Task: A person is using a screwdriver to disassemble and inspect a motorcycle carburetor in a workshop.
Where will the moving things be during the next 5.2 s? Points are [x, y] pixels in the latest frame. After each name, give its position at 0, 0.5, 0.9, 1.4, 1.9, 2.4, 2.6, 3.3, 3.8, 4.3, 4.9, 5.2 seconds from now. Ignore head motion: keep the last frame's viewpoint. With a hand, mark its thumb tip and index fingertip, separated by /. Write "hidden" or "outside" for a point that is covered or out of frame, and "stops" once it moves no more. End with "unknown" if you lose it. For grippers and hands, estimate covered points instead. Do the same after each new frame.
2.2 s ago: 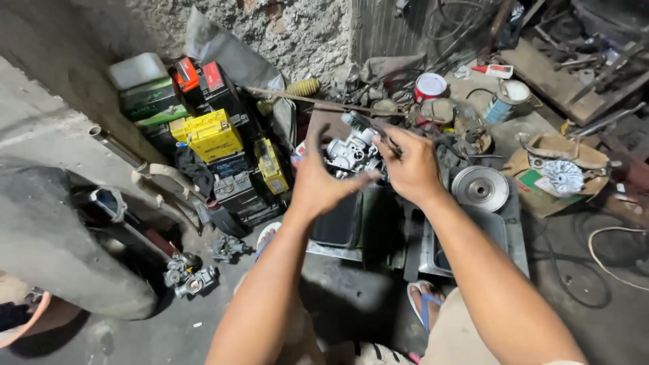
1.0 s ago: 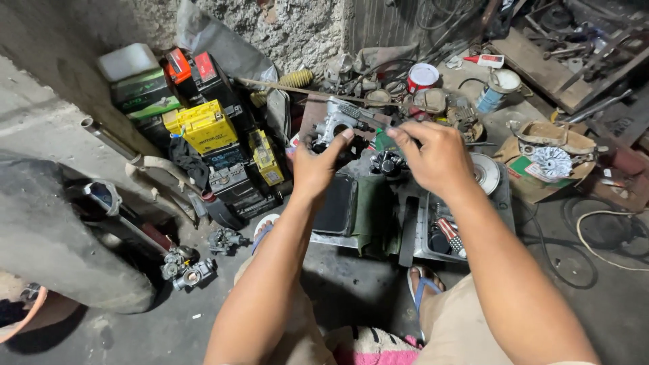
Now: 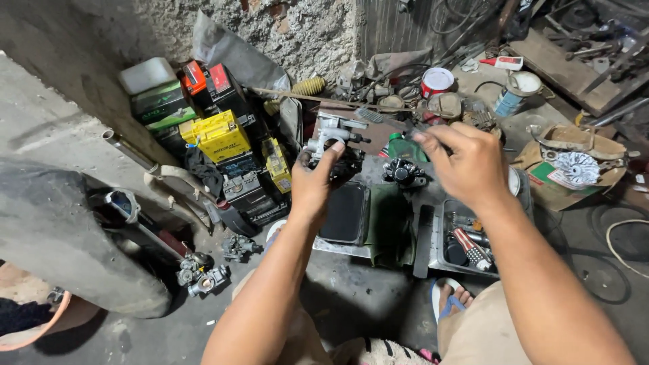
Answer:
silver metal carburetor: [333, 144] [323, 140] [326, 139] [324, 139] [333, 155] [331, 155] [323, 152] [323, 154] [338, 143] [333, 142] [341, 144] [345, 148]
gray cleaning toothbrush: [400, 127] [401, 125] [411, 134] [409, 130] [388, 138] [378, 142] [390, 141] [393, 132] [403, 140] [401, 138] [390, 138] [387, 142]
left hand: [333, 145]/[313, 152] [320, 143]/[301, 151] [321, 141]/[296, 149] [329, 134]/[307, 146] [304, 135]/[337, 148] [302, 138]/[340, 154] [291, 138]/[336, 151] [293, 134]/[332, 145] [334, 142]/[317, 151] [331, 143]/[308, 151] [349, 144]/[317, 148] [370, 156]/[325, 141]
right hand: [418, 135]/[421, 139] [418, 137]/[423, 140] [425, 141]/[432, 141] [426, 136]/[430, 137] [408, 143]/[408, 141] [396, 142]/[395, 141] [404, 147]/[406, 144] [410, 143]/[408, 142] [420, 147]/[423, 143] [418, 146]/[420, 144] [412, 148]/[412, 147] [403, 153]/[407, 148]

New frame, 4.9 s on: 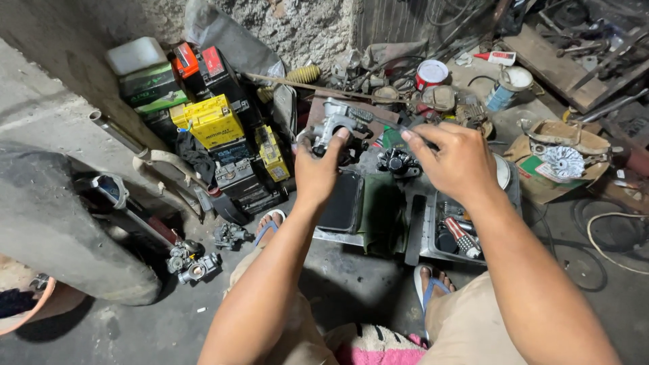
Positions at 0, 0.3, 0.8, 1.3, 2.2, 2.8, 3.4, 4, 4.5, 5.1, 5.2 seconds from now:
silver metal carburetor: [340, 130] [344, 132] [336, 127] [332, 127] [342, 130] [358, 137] [367, 141] [360, 136] [356, 133] [346, 125] [349, 128]
left hand: [348, 129]/[314, 134] [369, 141]/[324, 125] [357, 133]/[316, 124] [329, 128]/[311, 134] [365, 140]/[323, 125] [381, 169]/[333, 117] [379, 184]/[341, 120] [369, 177]/[331, 116] [344, 171]/[348, 116] [352, 168]/[327, 114] [346, 169]/[331, 111]
right hand: [410, 134]/[410, 134] [401, 138]/[406, 134] [398, 131]/[401, 132] [400, 132]/[410, 131] [410, 138]/[418, 134] [413, 145]/[420, 137] [409, 142]/[416, 137] [409, 144]/[415, 137] [413, 148]/[413, 141] [416, 142]/[413, 133] [411, 140]/[407, 130]

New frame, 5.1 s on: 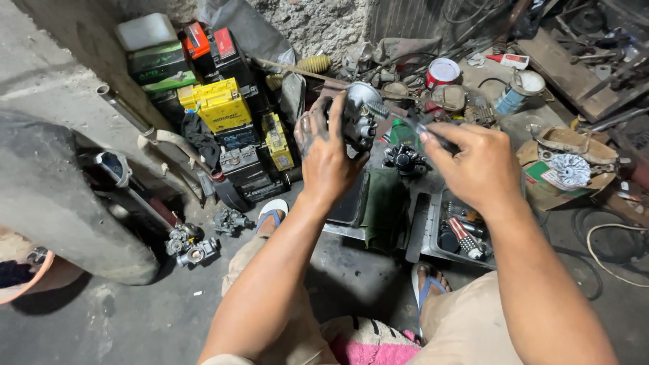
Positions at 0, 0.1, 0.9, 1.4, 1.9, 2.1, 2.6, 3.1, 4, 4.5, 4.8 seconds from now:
silver metal carburetor: [358, 117] [361, 119] [361, 127] [364, 129] [356, 130] [342, 124] [350, 123] [352, 122] [354, 126] [363, 131] [367, 132]
gray cleaning toothbrush: [410, 123] [409, 119] [404, 120] [403, 122] [407, 133] [394, 139] [398, 135] [401, 134] [383, 132] [405, 119] [400, 129]
left hand: [361, 162]/[339, 104] [355, 161]/[344, 101] [364, 168]/[348, 104] [372, 166]/[343, 103] [361, 166]/[340, 100] [356, 153]/[322, 98] [367, 150]/[332, 95] [366, 153]/[330, 95] [364, 158]/[335, 101] [364, 167]/[346, 100] [365, 170]/[353, 102]
right hand: [430, 137]/[427, 128] [425, 135]/[421, 124] [422, 140]/[422, 131] [421, 141]/[419, 130] [426, 150]/[425, 141] [413, 151]/[415, 144] [415, 148]/[414, 143] [419, 148]/[417, 141] [413, 145]/[406, 137] [432, 132]/[434, 123] [425, 137]/[424, 129]

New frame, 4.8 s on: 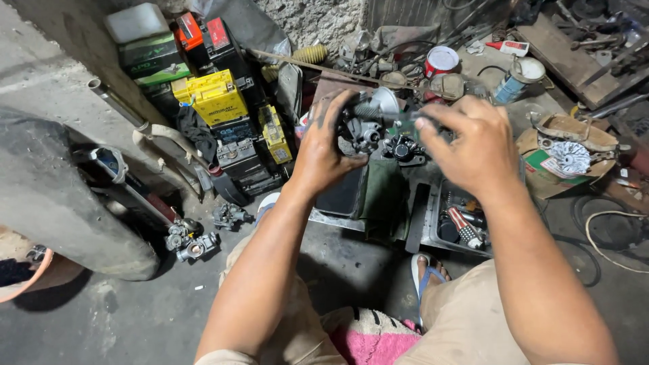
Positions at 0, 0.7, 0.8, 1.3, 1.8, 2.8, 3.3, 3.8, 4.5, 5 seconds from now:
silver metal carburetor: [367, 121] [369, 123] [365, 121] [368, 122] [371, 123] [355, 113] [355, 112] [364, 115] [374, 125] [380, 126]
gray cleaning toothbrush: [402, 117] [399, 116] [408, 108] [412, 110] [402, 121] [413, 115] [412, 116] [406, 121] [411, 126] [401, 139]
left hand: [366, 159]/[353, 89] [367, 160]/[350, 90] [364, 158]/[346, 89] [364, 158]/[347, 97] [368, 158]/[348, 97] [367, 150]/[331, 91] [362, 148]/[329, 94] [371, 154]/[338, 91] [378, 166]/[350, 98] [377, 156]/[361, 106]
right hand: [427, 125]/[426, 116] [420, 127]/[422, 117] [432, 123]/[434, 110] [433, 118]/[436, 112] [421, 133]/[429, 128] [433, 128]/[434, 124] [433, 128]/[430, 123] [425, 139]/[430, 134] [434, 141]/[437, 126] [414, 152]/[420, 143]

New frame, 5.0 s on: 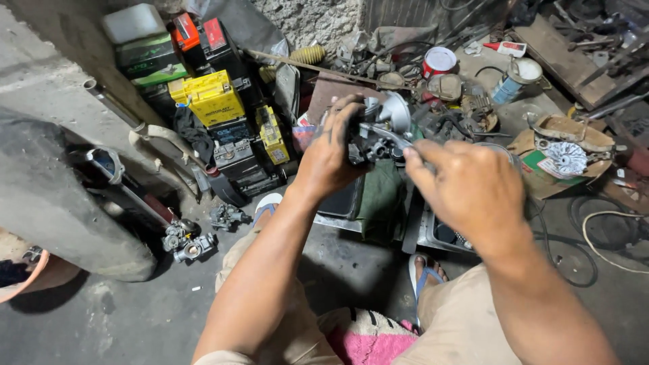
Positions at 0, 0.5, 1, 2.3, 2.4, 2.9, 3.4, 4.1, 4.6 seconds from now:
silver metal carburetor: [376, 127] [370, 112] [371, 113] [344, 108] stops
gray cleaning toothbrush: [396, 140] [394, 141] [395, 137] [378, 137] [372, 138] stops
left hand: [374, 157]/[357, 106] [362, 148]/[353, 97] [363, 154]/[356, 100] [359, 142]/[320, 90] [359, 139]/[317, 86] [358, 136]/[318, 89] [356, 137]/[317, 88] [357, 138]/[317, 87] [355, 144]/[316, 87]
right hand: [409, 153]/[416, 144] [411, 160]/[424, 172] [412, 156]/[410, 152] [391, 157]/[395, 147] [384, 154]/[384, 143] [389, 153]/[385, 142] [394, 153]/[389, 143] [380, 156]/[382, 144] [384, 164]/[388, 148]

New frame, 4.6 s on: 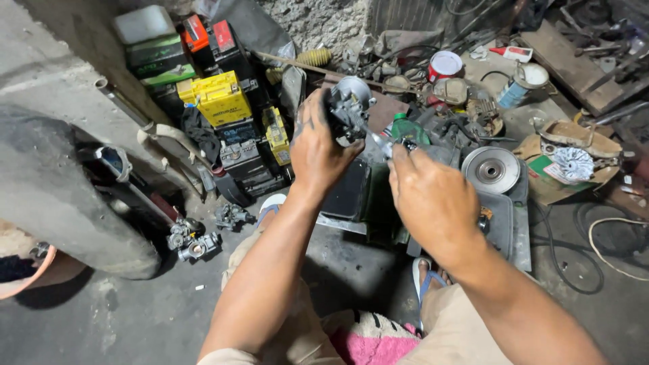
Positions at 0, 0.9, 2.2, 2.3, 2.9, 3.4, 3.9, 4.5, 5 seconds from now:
gray cleaning toothbrush: [377, 140] [386, 141] [392, 128] [392, 128] [399, 126] [395, 137] [388, 132] [415, 117] [408, 124]
left hand: [362, 146]/[324, 89] [364, 152]/[324, 93] [366, 130]/[312, 92] [364, 134]/[313, 89] [365, 134]/[314, 91] [357, 133]/[310, 92] [363, 132]/[312, 96] [360, 132]/[311, 97] [360, 127]/[310, 98]
right hand: [392, 166]/[396, 150] [400, 162]/[400, 151] [405, 147]/[404, 134] [406, 149]/[406, 136] [415, 142]/[413, 132] [411, 149]/[413, 140] [407, 148]/[403, 138] [431, 133]/[432, 120] [423, 147]/[423, 135]

